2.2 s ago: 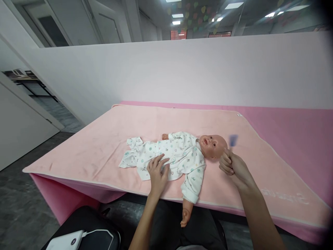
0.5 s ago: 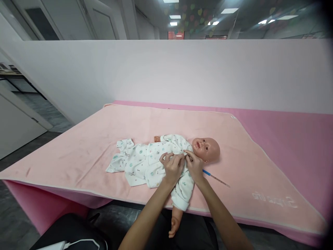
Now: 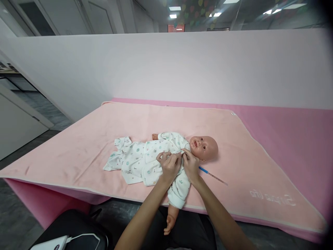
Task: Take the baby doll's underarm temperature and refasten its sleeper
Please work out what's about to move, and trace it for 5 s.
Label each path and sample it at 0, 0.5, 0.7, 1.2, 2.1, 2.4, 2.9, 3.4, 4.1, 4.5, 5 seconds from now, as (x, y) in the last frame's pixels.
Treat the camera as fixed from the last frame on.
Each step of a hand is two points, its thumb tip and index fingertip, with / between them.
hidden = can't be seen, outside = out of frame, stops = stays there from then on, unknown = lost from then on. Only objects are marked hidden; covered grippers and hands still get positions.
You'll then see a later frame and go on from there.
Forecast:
left hand: (179, 154)/(180, 158) (179, 156)/(181, 158) (175, 157)/(176, 153) (171, 159)/(172, 156) (167, 162)/(169, 161) (162, 162)/(164, 157) (160, 164)/(162, 163) (158, 163)/(161, 163) (159, 163)/(161, 162) (160, 166)/(163, 165) (153, 156)/(158, 151)
right hand: (185, 153)/(180, 149) (185, 152)/(181, 153) (185, 153)/(182, 152) (181, 158)/(179, 148) (179, 158)/(175, 156) (181, 158)/(177, 150) (167, 163)/(161, 157) (164, 162)/(161, 160) (163, 161)/(164, 161) (166, 160)/(165, 160) (202, 177)/(202, 167)

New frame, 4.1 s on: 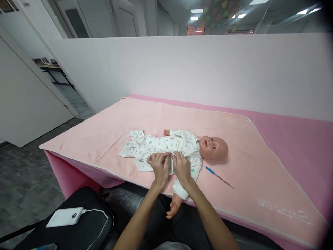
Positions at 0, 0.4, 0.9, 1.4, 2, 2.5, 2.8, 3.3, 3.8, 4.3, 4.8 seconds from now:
glass thermometer with blue end: (220, 177) (220, 177) (220, 177) (221, 178) (196, 141) hidden hidden hidden hidden hidden hidden
left hand: (168, 155)/(171, 155) (170, 158)/(172, 158) (164, 148)/(169, 144) (186, 141)/(182, 146) (185, 124)/(186, 123) (187, 129)/(188, 130) (190, 134)/(187, 132) (162, 148)/(162, 150) (161, 164)/(160, 164) (181, 132)/(179, 131) (179, 133)/(174, 136)
right hand: (173, 155)/(173, 155) (175, 154)/(174, 155) (209, 175)/(209, 166) (229, 185)/(227, 183) (201, 145)/(197, 144) unknown

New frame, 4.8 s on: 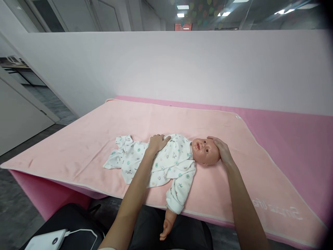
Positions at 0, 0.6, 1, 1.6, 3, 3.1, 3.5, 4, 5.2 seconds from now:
left hand: (170, 137)/(165, 140) (170, 137)/(166, 141) (170, 137)/(166, 140) (166, 138)/(167, 133) (174, 138)/(177, 137) (184, 150)/(186, 146) (187, 155)/(188, 153) (190, 159)/(189, 154) (187, 149)/(187, 150)
right hand: (214, 139)/(209, 138) (213, 140)/(208, 139) (214, 140)/(208, 138) (214, 140)/(208, 139) (228, 139)/(223, 133) (231, 139)/(229, 133) (215, 142)/(209, 139) (214, 141)/(209, 139) (215, 142)/(211, 137)

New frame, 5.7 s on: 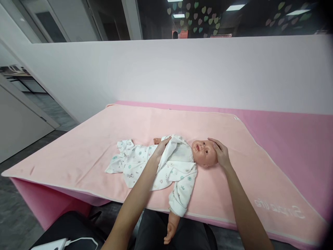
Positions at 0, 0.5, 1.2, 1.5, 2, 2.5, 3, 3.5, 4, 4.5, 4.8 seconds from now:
glass thermometer with blue end: hidden hidden (199, 145) (204, 151) (222, 185) (219, 181) stops
left hand: (172, 137)/(175, 141) (172, 137)/(178, 139) (191, 162)/(193, 159) (190, 159)/(192, 159) (188, 153)/(189, 155) (187, 152)/(189, 153) (187, 151)/(188, 151) (187, 153)/(188, 151) (185, 158)/(187, 153) (184, 155)/(187, 154) (182, 154)/(184, 156)
right hand: (214, 143)/(210, 139) (182, 145)/(178, 143) (224, 155)/(216, 148) (231, 164)/(223, 157) (237, 197)/(232, 190) (191, 173)/(184, 163) (188, 157)/(183, 153) (188, 159)/(184, 156) (188, 158)/(185, 154) (186, 158)/(186, 154) (186, 159)/(186, 160)

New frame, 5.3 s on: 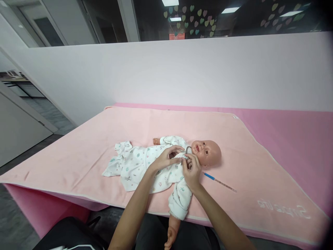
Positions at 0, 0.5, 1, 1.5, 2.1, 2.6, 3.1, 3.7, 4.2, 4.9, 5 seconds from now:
left hand: (183, 159)/(185, 150) (170, 168)/(173, 162) (168, 168)/(172, 164) (173, 168)/(172, 164) (173, 167)/(173, 165) (171, 168)/(174, 167) (169, 170)/(166, 172) (157, 170)/(152, 174) (164, 171)/(166, 167) (159, 171)/(162, 166) (160, 172)/(163, 166)
right hand: (185, 159)/(184, 156) (185, 163)/(184, 158) (178, 165)/(175, 164) (179, 164)/(176, 163) (179, 164)/(175, 161) (178, 165)/(174, 162) (178, 165)/(174, 163) (181, 164)/(176, 160) (175, 167)/(171, 163) (166, 172)/(161, 163) (166, 171)/(162, 162)

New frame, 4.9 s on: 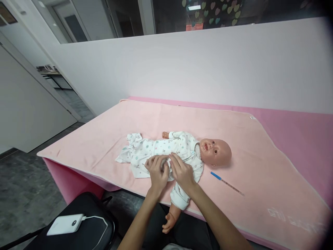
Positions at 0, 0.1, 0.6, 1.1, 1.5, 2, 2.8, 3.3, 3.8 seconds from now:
left hand: (165, 163)/(169, 159) (166, 164)/(169, 159) (167, 167)/(169, 163) (168, 165)/(169, 163) (167, 165)/(168, 165) (168, 168)/(170, 166) (171, 166)/(170, 163) (152, 162)/(154, 161) (154, 160)/(152, 156)
right hand: (172, 164)/(168, 156) (173, 164)/(169, 155) (173, 167)/(170, 160) (173, 164)/(170, 161) (173, 165)/(170, 162) (173, 164)/(170, 161) (174, 162)/(173, 160) (190, 169)/(190, 163) (243, 199)/(242, 192)

